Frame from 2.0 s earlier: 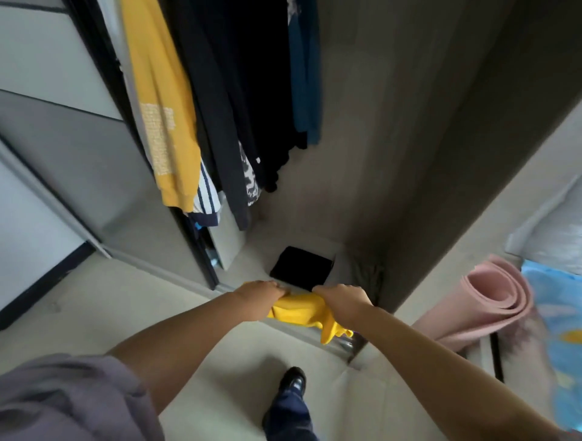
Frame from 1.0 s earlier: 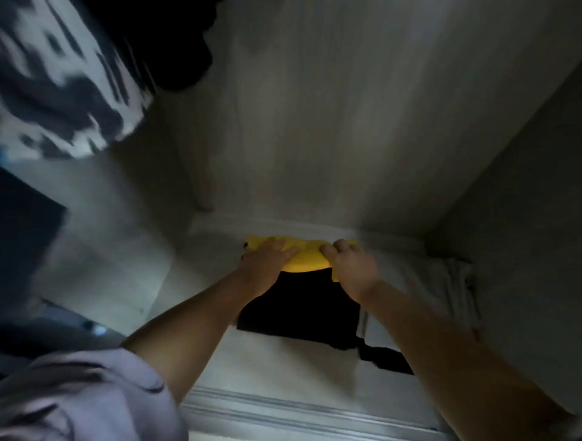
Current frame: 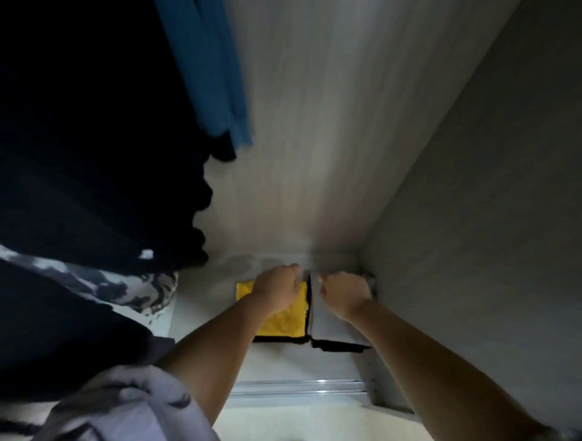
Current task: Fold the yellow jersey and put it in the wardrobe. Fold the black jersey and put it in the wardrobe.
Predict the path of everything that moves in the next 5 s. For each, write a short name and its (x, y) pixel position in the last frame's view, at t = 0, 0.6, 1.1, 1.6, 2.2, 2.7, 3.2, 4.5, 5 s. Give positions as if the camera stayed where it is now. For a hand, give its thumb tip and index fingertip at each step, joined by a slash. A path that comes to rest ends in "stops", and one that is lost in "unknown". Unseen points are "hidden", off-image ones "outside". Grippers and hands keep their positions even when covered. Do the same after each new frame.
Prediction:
left hand: (294, 276)/(296, 268) (468, 303)/(427, 315) unknown
right hand: (324, 281)/(322, 277) (507, 316)/(494, 316) unknown

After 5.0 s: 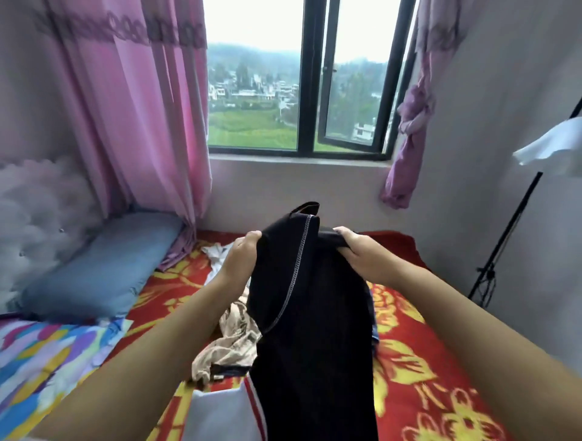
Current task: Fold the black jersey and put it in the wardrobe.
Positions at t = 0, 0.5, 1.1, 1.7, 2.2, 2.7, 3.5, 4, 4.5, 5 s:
black number 23 jersey with white sleeves: (309, 332) (347, 276) (350, 309) (288, 325) (345, 324) (326, 313) (302, 315) (315, 325) (352, 317) (303, 322)
left hand: (259, 233)/(268, 253) (316, 255)/(307, 233) (325, 219)/(321, 233) (312, 216)/(322, 182) (336, 239)/(332, 244) (348, 196)/(353, 199) (364, 200)/(356, 210) (288, 227)/(284, 224) (256, 207)/(258, 214) (240, 192)/(245, 204)
right hand: (336, 245)/(327, 237) (362, 140)/(347, 141) (453, 155)/(461, 143) (352, 207)/(350, 211) (347, 203)/(338, 213) (353, 246)/(351, 253) (340, 228)/(335, 231) (419, 227)/(428, 237) (424, 225)/(440, 232) (396, 213)/(398, 237)

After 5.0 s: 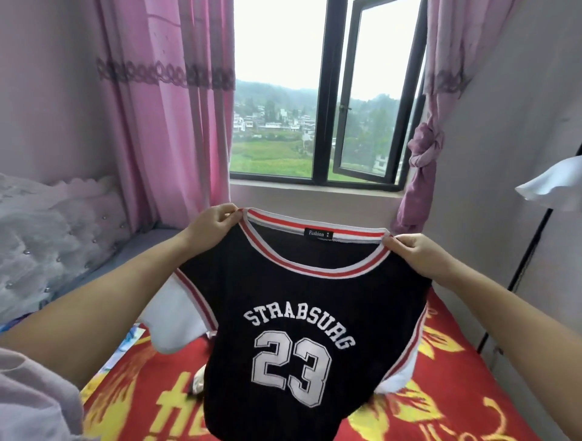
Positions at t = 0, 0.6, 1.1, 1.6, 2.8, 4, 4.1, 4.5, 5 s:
black number 23 jersey with white sleeves: (296, 336) (309, 349) (232, 352) (100, 339) (89, 350) outside outside outside outside
left hand: (243, 212)/(246, 222) (301, 236)/(309, 246) (235, 251)/(223, 251) (121, 238)/(114, 235) outside/(16, 386) outside outside outside outside
right hand: (377, 236)/(382, 260) (295, 263)/(295, 257) (246, 276)/(241, 257) (183, 321)/(185, 319) (197, 337)/(186, 333) outside outside outside outside

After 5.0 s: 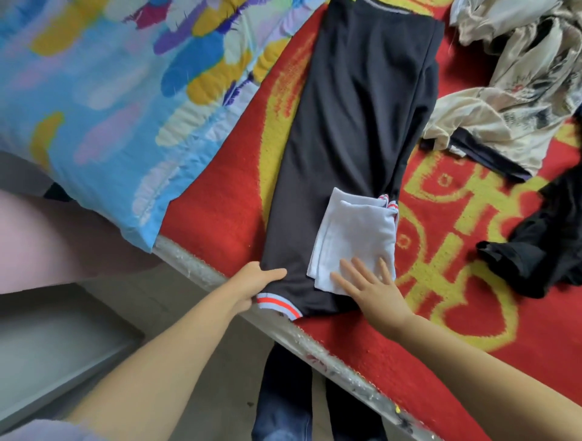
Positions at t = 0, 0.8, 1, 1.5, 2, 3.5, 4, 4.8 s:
black number 23 jersey with white sleeves: (350, 173) (355, 152) (352, 160) (346, 179) (348, 181) (348, 190) (344, 62) hidden
left hand: (286, 274)/(287, 274) (325, 216)/(324, 192) (303, 270)/(329, 228) (282, 252)/(316, 248) (318, 193)/(318, 158) (315, 215)/(342, 181) (257, 134)/(317, 38) unknown
right hand: (367, 297)/(335, 269) (372, 211)/(373, 185) (353, 288)/(348, 240) (365, 265)/(333, 242) (396, 218)/(392, 182) (365, 219)/(353, 180) (397, 123)/(337, 30) unknown

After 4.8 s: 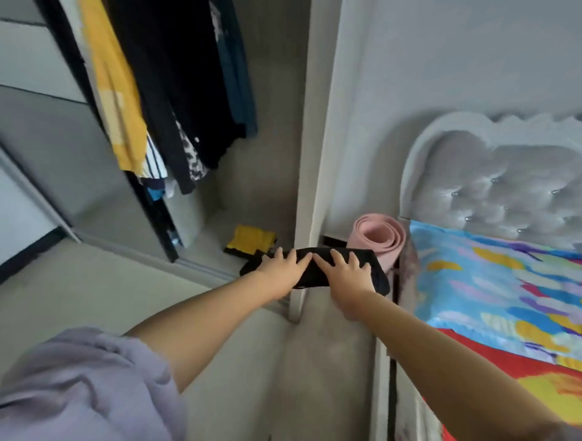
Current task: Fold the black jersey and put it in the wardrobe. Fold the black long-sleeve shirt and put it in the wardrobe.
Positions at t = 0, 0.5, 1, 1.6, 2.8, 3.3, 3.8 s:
black number 23 jersey with white sleeves: (314, 268) (172, 228) (206, 203) (245, 216) (226, 176) hidden hidden
left hand: (282, 276)/(309, 246) (147, 241)/(177, 214) (192, 209)/(209, 198) (239, 222)/(249, 213) (249, 150)/(254, 152) (269, 174)/(273, 179) (333, 298)/(335, 303)
right hand: (336, 286)/(317, 248) (207, 244)/(187, 214) (224, 218)/(215, 199) (253, 224)/(251, 212) (263, 156)/(269, 160) (278, 192)/(281, 200) (320, 366)/(304, 371)

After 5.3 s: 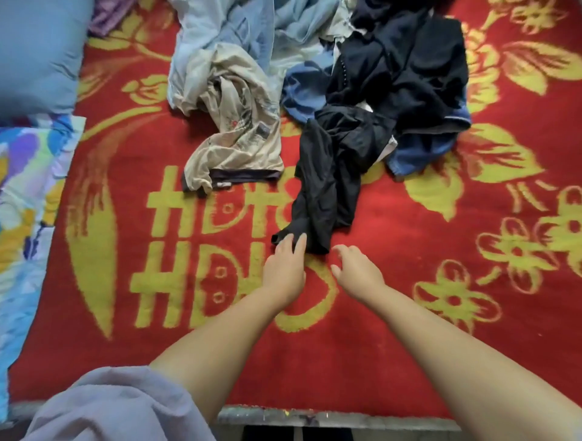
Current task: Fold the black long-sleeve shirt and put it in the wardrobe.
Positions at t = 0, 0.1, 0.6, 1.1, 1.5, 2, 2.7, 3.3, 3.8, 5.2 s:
black shirt with square print: (329, 173) (329, 173) (328, 169) (288, 37) outside outside outside (293, 15) outside (471, 58)
left hand: (295, 264)/(300, 231) (292, 253)/(296, 220) (279, 191)/(287, 192) unknown
right hand: (332, 265)/(333, 248) (320, 258)/(324, 228) (335, 203)/(331, 203) unknown

